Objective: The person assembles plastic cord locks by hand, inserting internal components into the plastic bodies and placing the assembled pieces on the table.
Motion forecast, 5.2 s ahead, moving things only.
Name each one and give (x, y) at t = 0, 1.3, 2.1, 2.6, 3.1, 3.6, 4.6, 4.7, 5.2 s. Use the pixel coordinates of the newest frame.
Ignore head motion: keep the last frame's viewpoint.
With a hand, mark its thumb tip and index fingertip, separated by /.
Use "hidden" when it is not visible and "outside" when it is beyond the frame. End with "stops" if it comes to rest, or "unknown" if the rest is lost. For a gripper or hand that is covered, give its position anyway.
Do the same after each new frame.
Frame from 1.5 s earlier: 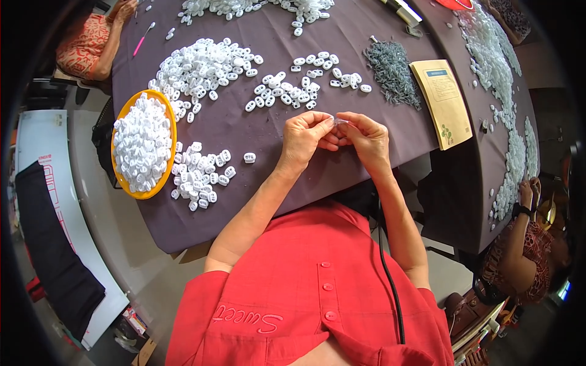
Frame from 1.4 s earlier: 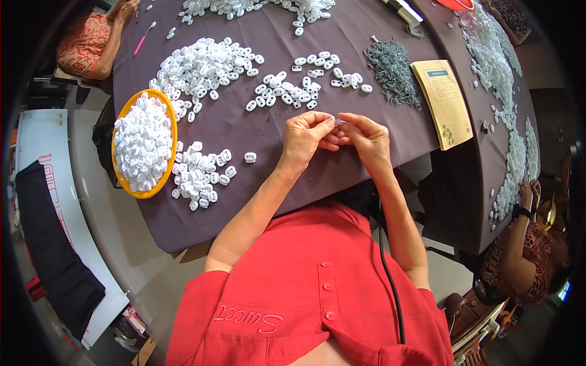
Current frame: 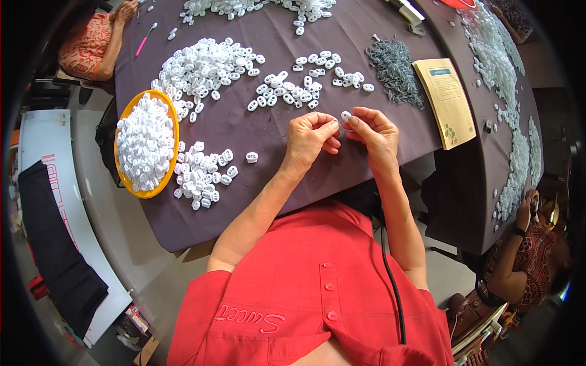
white plastic cord lock body: (338, 125) (342, 124) (340, 129) (340, 128) (340, 130) (342, 130) (252, 151) stops
white plastic cord lock cover: (346, 116) (344, 123) (340, 129) (340, 128) hidden hidden hidden hidden hidden
left hand: (336, 120)/(338, 123) (338, 119)/(342, 123) (332, 119)/(339, 125) (334, 123)/(339, 126) (334, 125)/(337, 131) (333, 125)/(337, 131) (298, 118)/(297, 114) (310, 110)/(311, 105) (315, 109)/(314, 106)
right hand: (352, 118)/(353, 110) (344, 131)/(341, 114) (336, 132)/(336, 116) (337, 131)/(336, 119) (339, 134)/(338, 123) (337, 132)/(338, 124) (381, 97)/(384, 98) (372, 108)/(374, 107) (348, 128)/(348, 124)

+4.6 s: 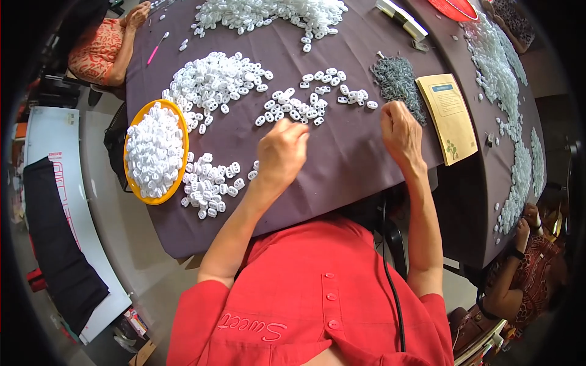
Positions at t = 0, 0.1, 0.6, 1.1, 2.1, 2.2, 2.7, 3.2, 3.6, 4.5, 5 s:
white plastic cord lock body: hidden hidden (320, 128) (336, 142) (339, 143) (339, 143) (339, 143) (339, 141) (338, 140) (340, 140) (337, 134)
small grey spring insert: hidden hidden hidden (340, 144) (342, 141) (342, 141) (341, 142) (340, 138) (340, 137) (342, 137) (340, 131)
white plastic cord lock cover: (372, 104) (372, 104) (372, 104) (372, 104) (372, 104) (372, 104) (372, 104) (372, 104) (372, 104) (369, 105) (352, 127)
left hand: (303, 134)/(303, 130) (315, 127)/(316, 121) (320, 126)/(319, 122) (333, 138)/(336, 135) (336, 139)/(341, 142) (336, 139)/(341, 142) (338, 140)/(341, 143) (336, 136)/(341, 139) (337, 137)/(341, 138) (337, 136)/(339, 139) (334, 132)/(338, 134)
right hand: (383, 114)/(386, 114) (375, 125)/(377, 124) (351, 145)/(352, 140) (345, 144)/(343, 141) (346, 140)/(347, 129) (346, 140)/(348, 129) (345, 141)/(347, 135) (346, 141)/(346, 131) (345, 138)/(344, 129) (372, 104)/(374, 98) (354, 128)/(352, 121)

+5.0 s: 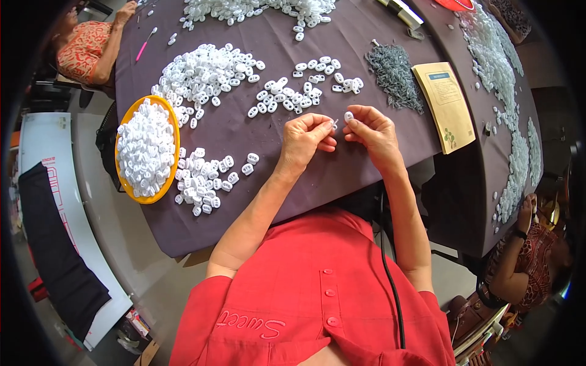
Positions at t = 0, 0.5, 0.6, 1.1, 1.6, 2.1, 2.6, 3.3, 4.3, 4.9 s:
white plastic cord lock body: (333, 124) (329, 125) (329, 125) (331, 126) (331, 129) (330, 126) (335, 123) (336, 128) (336, 133) (289, 138)
white plastic cord lock cover: (349, 116) (335, 126) (339, 125) (348, 117) (338, 118) (334, 121) (337, 120) (336, 128) hidden hidden
left hand: (330, 122)/(334, 124) (326, 122)/(330, 121) (325, 121)/(330, 121) (328, 121)/(331, 124) (329, 124)/(332, 127) (330, 121)/(333, 124) (333, 120)/(336, 123) (330, 120)/(336, 125) (330, 127)/(332, 132) (284, 134)/(285, 140)
right hand: (351, 118)/(348, 110) (338, 130)/(334, 119) (342, 130)/(339, 123) (351, 122)/(352, 117) (343, 121)/(343, 114) (338, 124)/(336, 119) (338, 129)/(339, 114) (334, 132)/(334, 119) (334, 134)/(334, 127) (385, 120)/(386, 114)

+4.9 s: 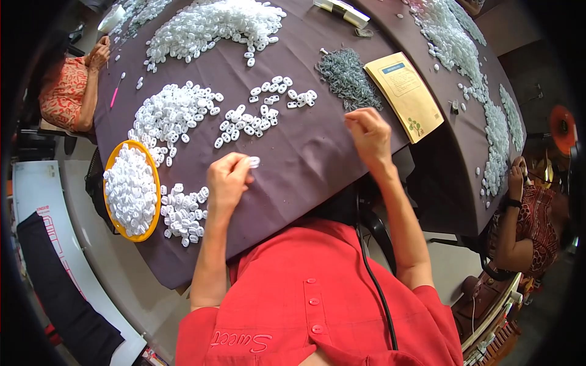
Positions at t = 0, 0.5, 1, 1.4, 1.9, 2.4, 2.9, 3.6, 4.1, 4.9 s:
white plastic cord lock body: (254, 162) (232, 175) (212, 188) stops
small grey spring insert: hidden hidden (352, 117) (351, 121) (340, 127) hidden hidden (307, 139) (303, 145) (306, 150)
left hand: (250, 159)/(253, 163) (215, 183)/(210, 185) (287, 126)/(282, 122) (295, 105)/(291, 99) (337, 126)/(338, 127) (336, 111)/(329, 115) (294, 106)/(290, 102) (304, 142)/(305, 141) (297, 145)/(301, 148) (300, 147)/(304, 151)
right hand: (345, 125)/(344, 118) (358, 111)/(361, 109) (359, 117)/(362, 114) (356, 125)/(359, 123) (342, 130)/(344, 129) (355, 123)/(356, 127) (351, 125)/(353, 130) (311, 140)/(310, 138) (308, 144)/(306, 143) (312, 144)/(307, 146)

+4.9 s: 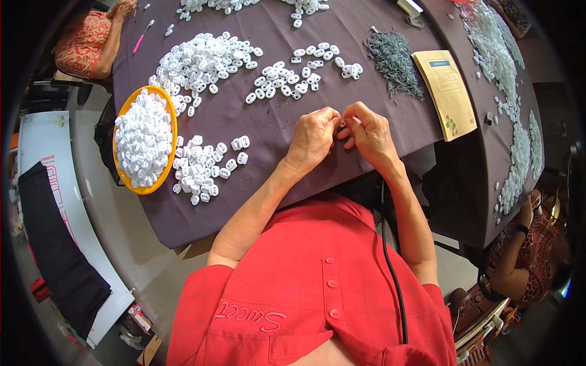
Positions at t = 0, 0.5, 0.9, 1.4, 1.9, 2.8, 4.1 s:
white plastic cord lock cover: hidden hidden hidden hidden hidden (358, 70) (344, 108)
right hand: (350, 117)/(345, 118) (352, 120)/(347, 120) (351, 122)/(350, 120) (351, 121)/(350, 120) (349, 118)/(348, 119) (363, 71)/(359, 61) (348, 110)/(348, 103)

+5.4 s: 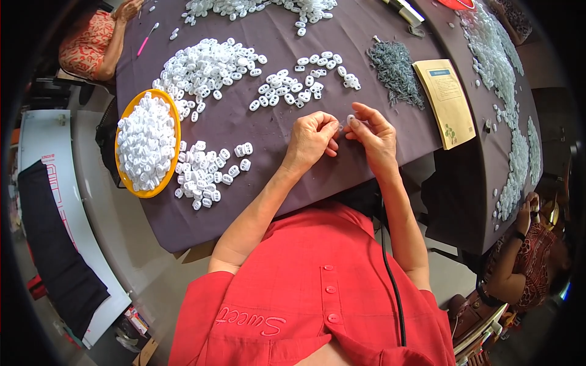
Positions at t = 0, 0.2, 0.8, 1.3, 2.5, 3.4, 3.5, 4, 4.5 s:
white plastic cord lock cover: (351, 119) (352, 119) (344, 121) (340, 119) (342, 122) stops
right hand: (353, 120)/(350, 109) (354, 120)/(351, 110) (349, 120)/(345, 112) (345, 122)/(342, 114) (341, 129)/(337, 112) stops

